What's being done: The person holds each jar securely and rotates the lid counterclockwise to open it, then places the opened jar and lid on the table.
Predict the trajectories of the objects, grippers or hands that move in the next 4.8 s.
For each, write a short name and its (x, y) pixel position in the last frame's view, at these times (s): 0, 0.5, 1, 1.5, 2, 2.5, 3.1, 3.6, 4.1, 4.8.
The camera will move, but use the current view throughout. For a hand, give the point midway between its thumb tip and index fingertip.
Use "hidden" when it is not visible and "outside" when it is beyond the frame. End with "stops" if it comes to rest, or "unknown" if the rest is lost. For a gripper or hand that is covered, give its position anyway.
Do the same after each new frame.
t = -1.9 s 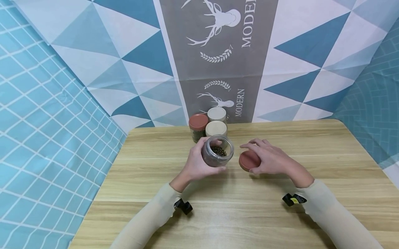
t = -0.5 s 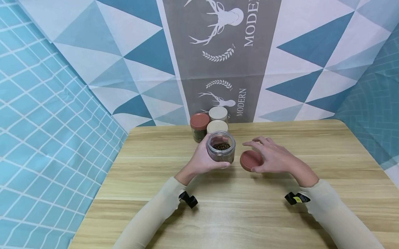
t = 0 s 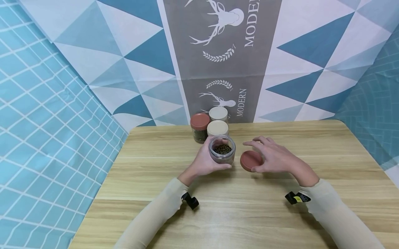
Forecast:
left hand: (224, 152) (225, 156) (225, 157) (226, 158) (225, 157) (224, 152) (213, 155) (200, 153) (195, 155) (196, 156)
right hand: (245, 158) (245, 159) (245, 159) (244, 159) (245, 159) (244, 159) (244, 158) (245, 157) (244, 156) (243, 149)

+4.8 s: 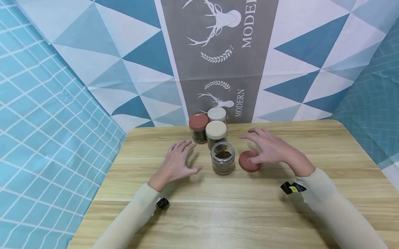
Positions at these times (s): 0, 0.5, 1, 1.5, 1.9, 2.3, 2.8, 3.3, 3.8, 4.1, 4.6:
right hand: (241, 149) (235, 137) (224, 126) (213, 121) (209, 122) (207, 131) (205, 135) stops

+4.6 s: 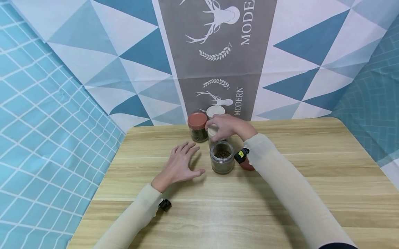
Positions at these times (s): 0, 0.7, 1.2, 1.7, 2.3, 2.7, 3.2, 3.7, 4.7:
glass jar of dark dried pieces: (213, 141) (217, 138) (217, 133) (215, 132) (209, 126) (207, 121) (207, 119) (207, 123) (219, 135)
cream jar lid: (213, 131) (214, 125) (215, 121) (216, 121) (215, 120) (217, 118) (218, 118) (221, 123) (237, 137)
right hand: (207, 135) (206, 128) (207, 123) (207, 123) (205, 121) (207, 119) (208, 118) (209, 123) (226, 137)

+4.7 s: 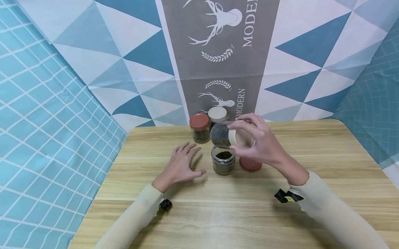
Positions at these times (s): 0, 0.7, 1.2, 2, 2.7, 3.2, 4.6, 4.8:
glass jar of dark dried pieces: (221, 136) (229, 145) (232, 150) (231, 152) (229, 152) stops
cream jar lid: (239, 137) (249, 143) (253, 146) (253, 149) (252, 149) (249, 150) (246, 150) (245, 150)
right hand: (228, 138) (238, 146) (243, 148) (243, 150) (242, 151) (238, 152) (234, 153) (234, 152)

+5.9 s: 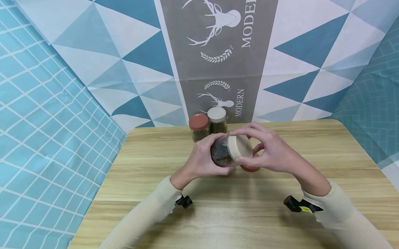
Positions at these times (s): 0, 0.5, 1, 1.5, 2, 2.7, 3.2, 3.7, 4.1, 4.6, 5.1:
right hand: (231, 149) (233, 158) (236, 155) (234, 146) (230, 150) (234, 160) (235, 158) (234, 145) (230, 150) (231, 153) (233, 159)

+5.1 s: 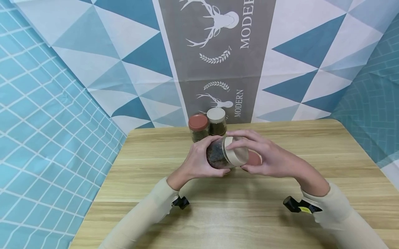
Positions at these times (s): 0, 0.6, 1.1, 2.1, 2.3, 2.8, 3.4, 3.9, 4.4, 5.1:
cream jar lid: (236, 152) (235, 148) (236, 148) (236, 149) (236, 149) (236, 147) (237, 147) (236, 148) (241, 146) (260, 138)
right hand: (232, 160) (232, 147) (228, 146) (231, 154) (230, 152) (233, 138) (227, 147) (230, 154) (236, 151) (255, 144)

